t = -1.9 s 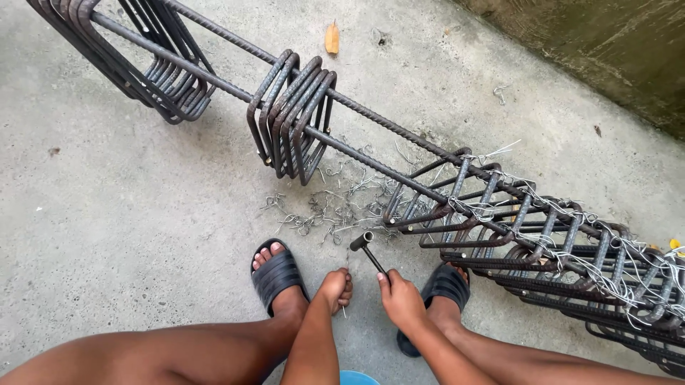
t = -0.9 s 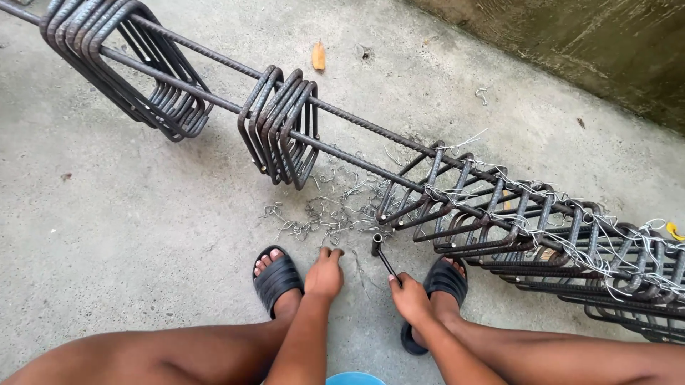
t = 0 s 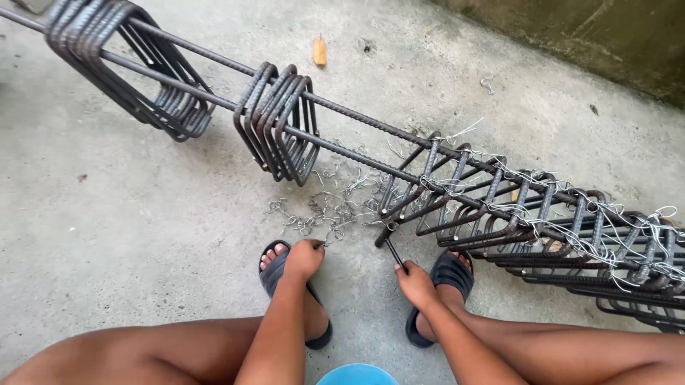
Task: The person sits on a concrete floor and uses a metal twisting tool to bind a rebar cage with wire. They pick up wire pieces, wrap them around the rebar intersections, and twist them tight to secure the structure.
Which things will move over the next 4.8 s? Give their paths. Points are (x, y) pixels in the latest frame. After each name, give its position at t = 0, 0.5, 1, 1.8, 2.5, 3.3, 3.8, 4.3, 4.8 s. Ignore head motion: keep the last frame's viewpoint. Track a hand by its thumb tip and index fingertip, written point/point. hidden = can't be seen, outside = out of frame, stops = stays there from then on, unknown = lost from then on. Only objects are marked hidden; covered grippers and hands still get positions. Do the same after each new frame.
T-shaped metal twisting tool: (404, 266) (385, 295) (383, 286) (389, 266) (388, 253) (389, 247) stops
piece of thin tie wire: (324, 244) (314, 239) (312, 233) (299, 242) (300, 240) (338, 245) (381, 181) (482, 183) (478, 176)
left hand: (321, 247)/(324, 245) (313, 247)/(322, 238) (312, 236)/(321, 229) (297, 245)/(303, 240) (298, 243)/(304, 240) (298, 235)/(311, 226) (319, 185)/(335, 138) (454, 175)/(449, 167) (452, 217)/(443, 211)
right hand: (397, 265)/(399, 272) (376, 281)/(374, 293) (370, 265)/(368, 275) (390, 265)/(391, 267) (387, 252)/(391, 245) (354, 218)/(335, 226) (377, 168)/(374, 177) (494, 219)/(509, 244) (522, 245)/(531, 248)

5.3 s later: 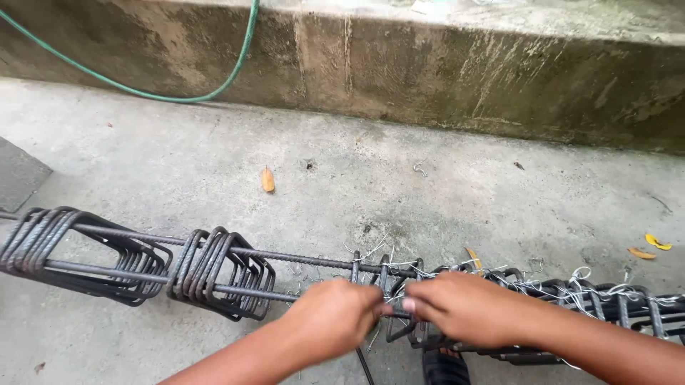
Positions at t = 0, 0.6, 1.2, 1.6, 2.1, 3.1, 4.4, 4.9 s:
piece of thin tie wire: (396, 308) (389, 240) (356, 248) (374, 252) (366, 250) (354, 227) (242, 240) (266, 266)
left hand: (383, 308)/(366, 321) (366, 229)/(376, 217) (344, 251)/(355, 254) (358, 267)/(357, 286) (351, 259)/(361, 275) (348, 258)/(341, 213) (235, 254)/(233, 260) (261, 275)/(257, 279)
right hand: (408, 307)/(429, 320) (410, 212)/(406, 236) (396, 197)/(372, 172) (389, 226)/(404, 254) (378, 236)/(388, 239) (398, 212)/(387, 231) (395, 309)/(395, 294) (407, 272)/(403, 261)

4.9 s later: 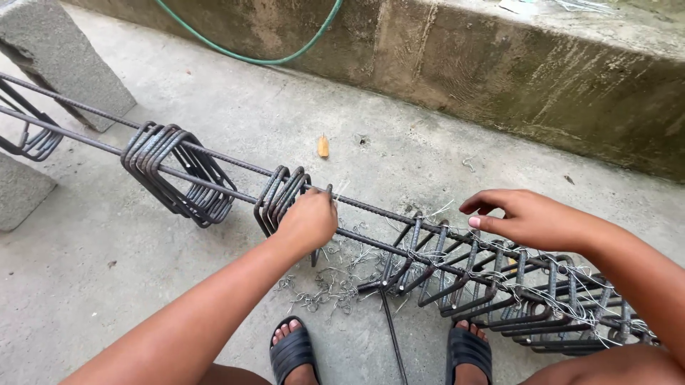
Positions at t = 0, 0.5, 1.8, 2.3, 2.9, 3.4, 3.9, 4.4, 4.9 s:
piece of thin tie wire: (336, 199) (352, 205) (384, 208) (388, 210) (369, 196) (351, 198) (344, 198) (347, 196) (354, 197)
square rebar stirrup: (322, 227) (339, 231) (375, 243) stops
left hand: (332, 204)/(325, 210) (348, 210)/(342, 217) (384, 215)/(379, 225) (386, 218)/(381, 227) (367, 197)/(365, 206) (350, 201)/(348, 208) (344, 200)/(342, 209) (346, 199)/(345, 206) (351, 200)/(350, 207)
right hand: (474, 218)/(466, 214) (502, 229)/(485, 225) (515, 233)/(495, 230) (517, 236)/(497, 231) (415, 278)/(410, 264) (412, 258)/(406, 259) (399, 248)/(402, 202) (398, 263)/(394, 202) (403, 272)/(400, 204)

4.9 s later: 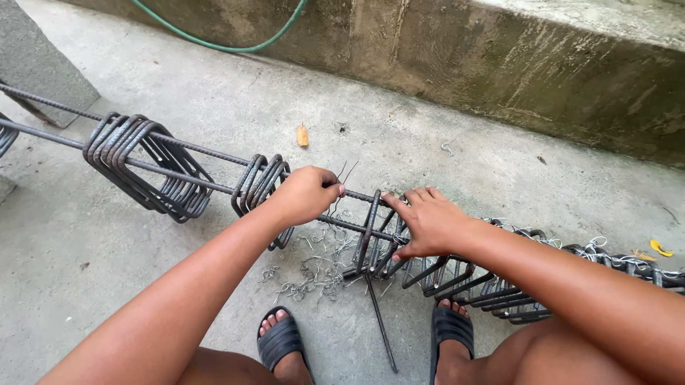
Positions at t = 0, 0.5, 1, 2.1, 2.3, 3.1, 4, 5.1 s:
piece of thin tie wire: (340, 187) (350, 182) (377, 166) (368, 181) (369, 183) (373, 182) (383, 197) (379, 196)
left hand: (338, 191)/(338, 198) (348, 182)/(348, 184) (367, 171)/(365, 167) (368, 186)/(369, 186) (370, 186)/(370, 187) (372, 185)/(372, 189) (374, 197)/(375, 201) (372, 208)/(373, 206)
right hand: (392, 260)/(387, 193) (390, 255)/(392, 194) (439, 243)/(434, 213) (444, 234)/(441, 227) (421, 236)/(421, 227) (398, 221)/(400, 218) (394, 206)/(399, 203) (378, 199)/(378, 195)

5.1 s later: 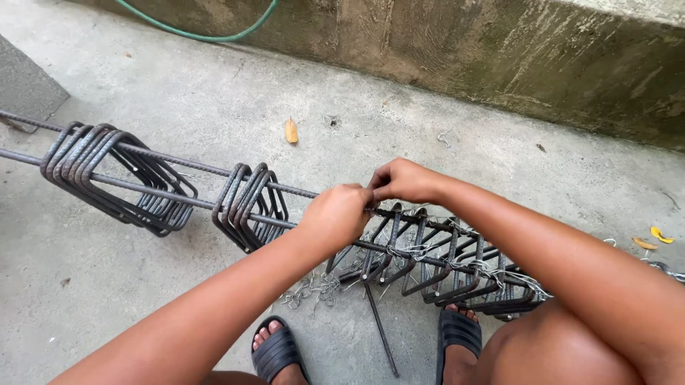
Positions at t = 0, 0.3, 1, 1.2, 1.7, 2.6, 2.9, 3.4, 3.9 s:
left hand: (364, 213)/(365, 209) (361, 227)/(345, 226) (360, 216)/(343, 221) (361, 216)/(345, 223) (377, 249)/(361, 223) (384, 262)/(363, 234) (378, 263)/(363, 247) (386, 262)/(366, 249) (381, 256)/(362, 243)
right hand: (370, 200)/(370, 195) (423, 167)/(421, 164) (520, 190)/(512, 187) (525, 189)/(516, 185) (515, 191)/(509, 187) (514, 197)/(509, 192) (514, 198)/(508, 194) (509, 200)/(505, 194) (411, 278)/(413, 274)

